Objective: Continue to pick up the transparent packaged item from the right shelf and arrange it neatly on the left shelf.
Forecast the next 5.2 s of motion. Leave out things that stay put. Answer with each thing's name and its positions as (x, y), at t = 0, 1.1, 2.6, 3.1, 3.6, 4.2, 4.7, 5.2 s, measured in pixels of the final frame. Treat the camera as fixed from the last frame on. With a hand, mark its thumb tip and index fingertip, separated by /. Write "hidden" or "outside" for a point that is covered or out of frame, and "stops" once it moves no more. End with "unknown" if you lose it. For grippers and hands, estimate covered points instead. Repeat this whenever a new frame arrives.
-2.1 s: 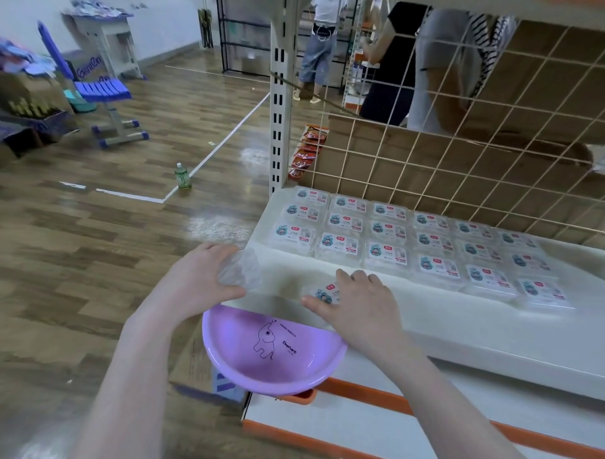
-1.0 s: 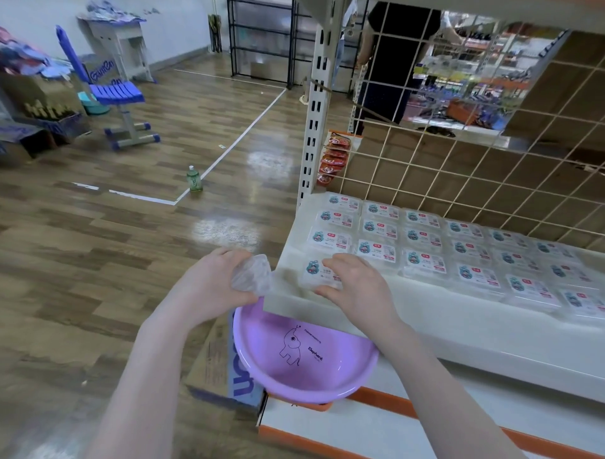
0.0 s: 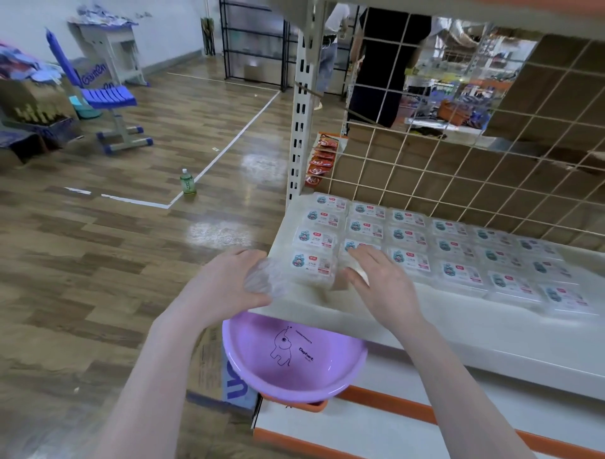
clear flat labeled plastic box: (267, 278) (378, 255) (373, 247) (373, 246) (379, 253) (375, 267) (366, 279) (369, 279)
left hand: (271, 295)/(269, 249) (384, 266)/(386, 235) (372, 263)/(393, 223) (379, 270)/(379, 223) (371, 261)/(401, 237) (392, 288)/(373, 248) (382, 298)/(374, 256) (380, 292)/(374, 254)
right hand: (347, 272)/(352, 254) (447, 280)/(453, 268) (446, 279)/(452, 266) (445, 280)/(452, 266) (447, 278)/(452, 265) (446, 277)/(451, 267) (446, 278)/(451, 268) (461, 276)/(462, 266)

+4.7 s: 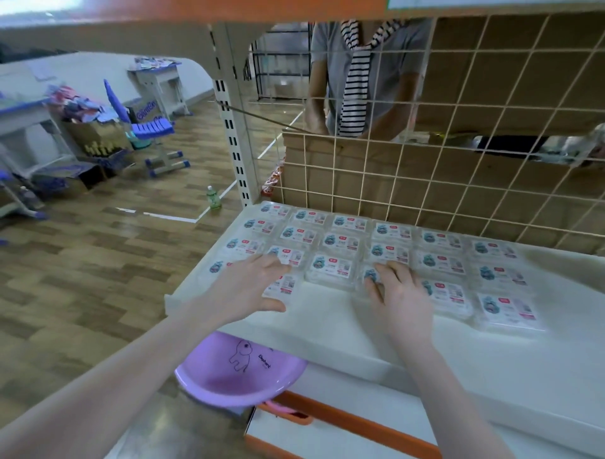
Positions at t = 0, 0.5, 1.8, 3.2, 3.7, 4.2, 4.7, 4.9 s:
left hand: (290, 305)/(294, 263) (287, 299)/(290, 261) outside outside outside outside outside outside

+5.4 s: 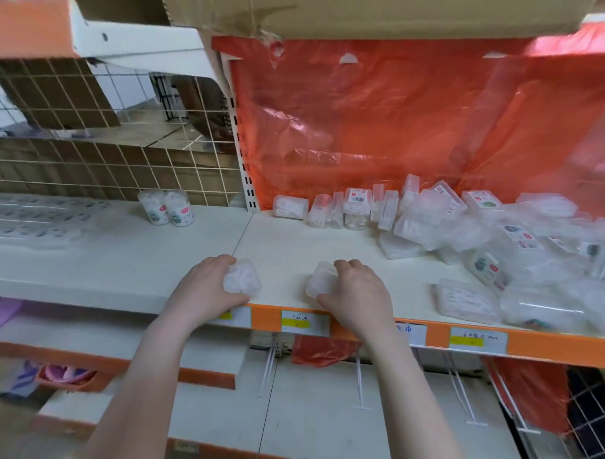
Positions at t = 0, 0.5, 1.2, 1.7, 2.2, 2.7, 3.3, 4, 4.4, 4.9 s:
clear flat labeled plastic box: (323, 282) (118, 298) outside outside outside outside outside outside outside outside
clear flat labeled plastic box: (241, 278) (29, 311) outside outside outside outside outside outside stops
left hand: (248, 292)/(235, 256) (42, 323)/(33, 282) outside outside outside outside outside outside outside outside
right hand: (321, 287)/(336, 273) (110, 303)/(138, 283) outside outside outside outside outside outside outside outside

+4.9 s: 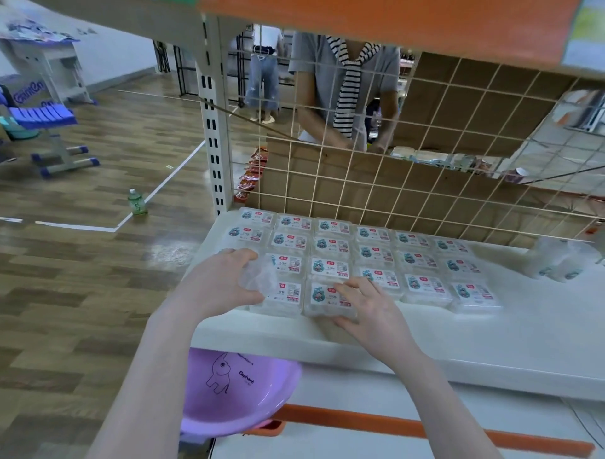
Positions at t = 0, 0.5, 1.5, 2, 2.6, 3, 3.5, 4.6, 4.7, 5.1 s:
clear flat labeled plastic box: (259, 275) (284, 285) (392, 280) (392, 267) (385, 269) (399, 281) (393, 313) (383, 308) (383, 308) hidden
left hand: (264, 293)/(259, 248) (286, 300)/(286, 252) (394, 294)/(381, 261) (393, 265)/(387, 250) (392, 279)/(380, 242) (400, 291)/(402, 252) (394, 322)/(398, 289) (473, 343)/(471, 305) (504, 355)/(501, 314) outside
right hand: (338, 329)/(339, 294) (393, 307)/(401, 290) (447, 294)/(452, 287) (446, 294)/(452, 286) (444, 294)/(450, 285) (445, 294)/(451, 285) (444, 295)/(451, 285) (581, 408)/(599, 397) outside outside

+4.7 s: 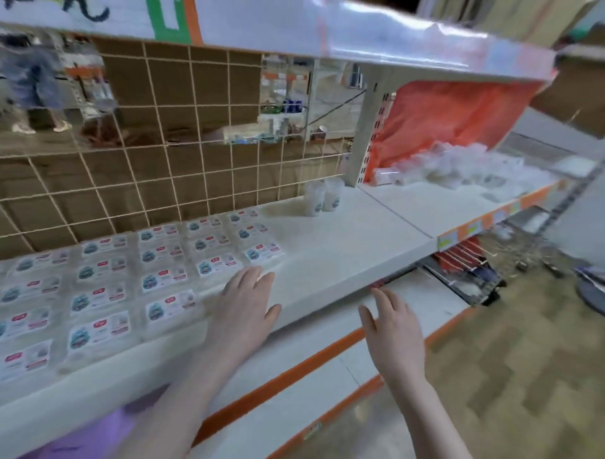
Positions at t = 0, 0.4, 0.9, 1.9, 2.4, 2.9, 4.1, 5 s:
clear round plastic jar: (386, 176) (386, 176) (386, 176) (386, 176) (387, 176) (384, 180) (380, 184) (398, 196)
small clear labeled plastic box: hidden hidden hidden (441, 156) (430, 155) (428, 159) (427, 162) (433, 193)
left hand: (282, 295)/(275, 262) (401, 281)/(392, 250) (479, 250)/(465, 227) (417, 176)/(404, 162) (404, 174)/(392, 162) (402, 183)/(394, 169) (391, 185)/(384, 172) (417, 183)/(402, 180)
right hand: (364, 303)/(373, 288) (466, 309)/(477, 296) (538, 273)/(544, 264) (450, 169)/(450, 162) (424, 160)/(433, 161) (429, 171)/(425, 167) (426, 172)/(426, 157) (437, 202)/(428, 192)

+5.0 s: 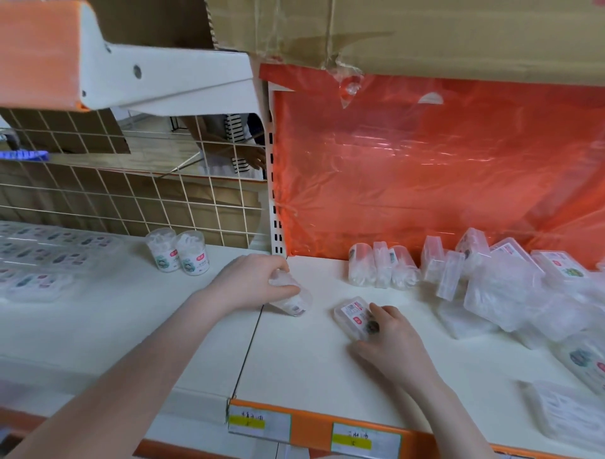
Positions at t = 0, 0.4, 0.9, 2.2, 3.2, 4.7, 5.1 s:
clear round plastic jar: (290, 294) (291, 303) (293, 300) (247, 303) (216, 257) stops
small clear labeled plastic box: (356, 318) (358, 320) (357, 321) (310, 317) (245, 320) (120, 334) (14, 332)
left hand: (297, 285)/(288, 272) (313, 279)/(293, 273) (285, 306)/(311, 276) (245, 304)/(261, 265) (216, 257)/(231, 235) outside outside
right hand: (355, 339)/(364, 313) (358, 342)/(368, 314) (357, 342)/(366, 310) (308, 333)/(318, 306) (240, 335)/(262, 307) (114, 351)/(142, 317) (4, 341)/(48, 311)

